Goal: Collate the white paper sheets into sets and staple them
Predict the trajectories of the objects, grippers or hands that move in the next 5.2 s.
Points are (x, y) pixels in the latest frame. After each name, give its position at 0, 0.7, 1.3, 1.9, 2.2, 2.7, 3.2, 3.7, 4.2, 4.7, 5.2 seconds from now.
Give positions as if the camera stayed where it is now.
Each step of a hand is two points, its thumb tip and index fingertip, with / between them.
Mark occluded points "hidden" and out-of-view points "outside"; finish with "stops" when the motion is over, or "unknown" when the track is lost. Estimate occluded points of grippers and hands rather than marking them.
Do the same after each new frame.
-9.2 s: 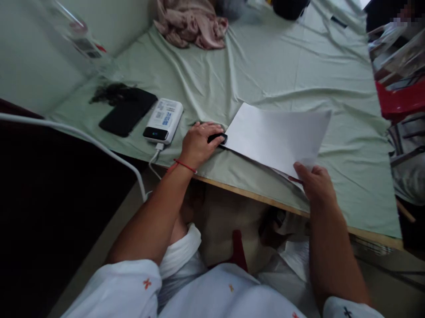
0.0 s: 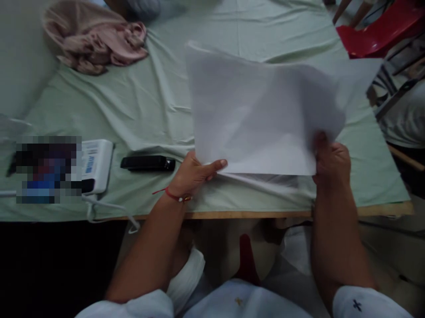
stack of white paper sheets: (269, 117) (273, 131) (269, 139) (256, 174) (256, 174) (258, 160) (259, 165) (258, 173) (254, 174) (265, 154) (277, 137)
left hand: (239, 162)/(214, 163) (232, 157)/(219, 156) (229, 149)/(222, 147) (203, 146)/(199, 123) (202, 153)/(197, 133) (211, 141)/(207, 143) (214, 147)/(209, 144) (206, 154)/(203, 128) (208, 164)/(202, 143) (225, 148)/(219, 149) (238, 162)/(219, 168)
right hand: (315, 128)/(314, 146) (298, 151)/(304, 148) (294, 155)/(301, 152) (288, 171)/(292, 168) (288, 170)/(293, 167) (288, 169)/(291, 165) (288, 169)/(293, 163) (287, 170)/(293, 170) (285, 173)/(290, 175) (294, 154)/(300, 155) (302, 147)/(311, 147)

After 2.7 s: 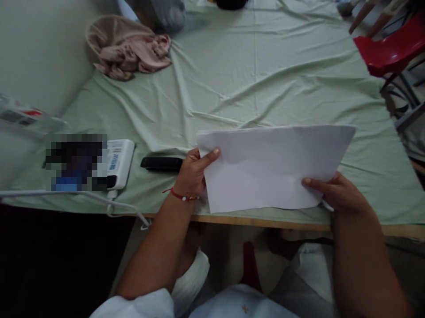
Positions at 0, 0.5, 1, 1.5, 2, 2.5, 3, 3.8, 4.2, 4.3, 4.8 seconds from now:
stack of white paper sheets: (271, 168) (272, 173) (271, 181) (267, 182) (278, 162) (291, 147) (277, 136) (281, 129) (281, 129) (280, 131) (297, 127)
left hand: (229, 148)/(222, 148) (232, 153)/(224, 150) (224, 160)/(220, 134) (226, 170)/(219, 149) (241, 154)/(233, 155) (252, 169)/(232, 174) (246, 169)/(222, 169) (238, 155)/(222, 162) (243, 169)/(221, 168) (243, 169)/(221, 169) (227, 167)/(214, 170)
right hand: (301, 179)/(304, 175) (301, 179)/(306, 173) (301, 180)/(306, 180) (298, 183)/(302, 185) (308, 164)/(313, 165) (317, 158)/(326, 158) (308, 163)/(309, 167) (306, 166)/(310, 168) (300, 169)/(307, 167) (299, 168)/(308, 171) (306, 167)/(331, 177)

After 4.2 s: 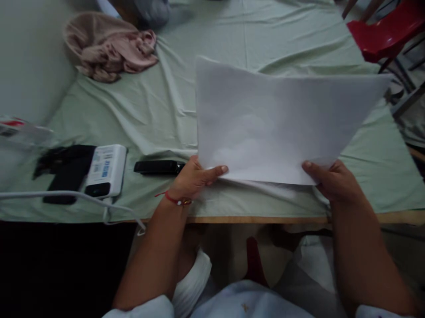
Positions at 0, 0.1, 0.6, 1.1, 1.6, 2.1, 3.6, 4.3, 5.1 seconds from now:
stack of white paper sheets: (276, 124) (275, 126) (292, 121) (266, 119) (242, 138) (240, 136) (290, 133) (284, 137) (296, 131)
left hand: (238, 168)/(217, 167) (239, 168)/(217, 168) (223, 166)/(210, 170) (179, 157)/(174, 163) (164, 159)/(169, 157) (178, 163)/(178, 160) (233, 153)/(216, 174) (227, 147)/(219, 155) (237, 145)/(223, 159)
right hand: (298, 163)/(305, 161) (296, 163)/(306, 164) (303, 161)/(329, 170) (278, 159)/(298, 163) (257, 162)/(280, 165) (253, 160)/(279, 162) (317, 155)/(335, 163) (308, 156)/(321, 160) (323, 149)/(328, 149)

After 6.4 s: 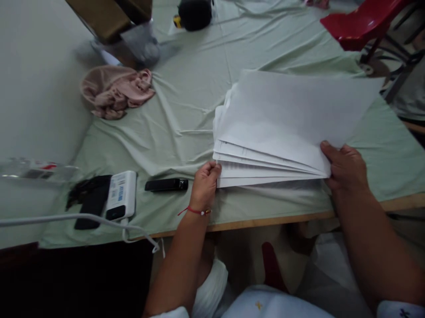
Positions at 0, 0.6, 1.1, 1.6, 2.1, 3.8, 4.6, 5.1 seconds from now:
stack of white paper sheets: (287, 126) (282, 131) (279, 136) (268, 150) (269, 150) (274, 160) (272, 168) (269, 137)
left hand: (227, 161)/(217, 169) (219, 151)/(211, 161) (225, 162)/(215, 162) (222, 172)/(208, 160) (214, 166)/(212, 165) (222, 173)/(208, 151) (228, 182)/(230, 165) (226, 167)/(224, 173)
right hand: (313, 142)/(325, 145) (310, 157)/(320, 160) (305, 157)/(312, 156) (306, 156)/(312, 156) (303, 158)/(314, 158) (295, 164)/(304, 158) unknown

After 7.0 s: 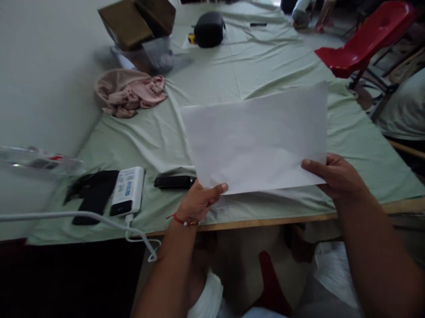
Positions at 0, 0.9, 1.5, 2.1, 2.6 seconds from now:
stack of white paper sheets: (259, 141) (255, 151) (260, 148) (279, 141) (251, 156)
left hand: (239, 189)/(219, 181) (225, 175)/(211, 191) (220, 178)/(209, 187) (199, 175)/(190, 180) (176, 179)/(181, 172)
right hand: (294, 162)/(301, 165) (283, 179)/(292, 173) (279, 178)/(290, 169) (290, 175)/(312, 176) (264, 179)/(283, 183)

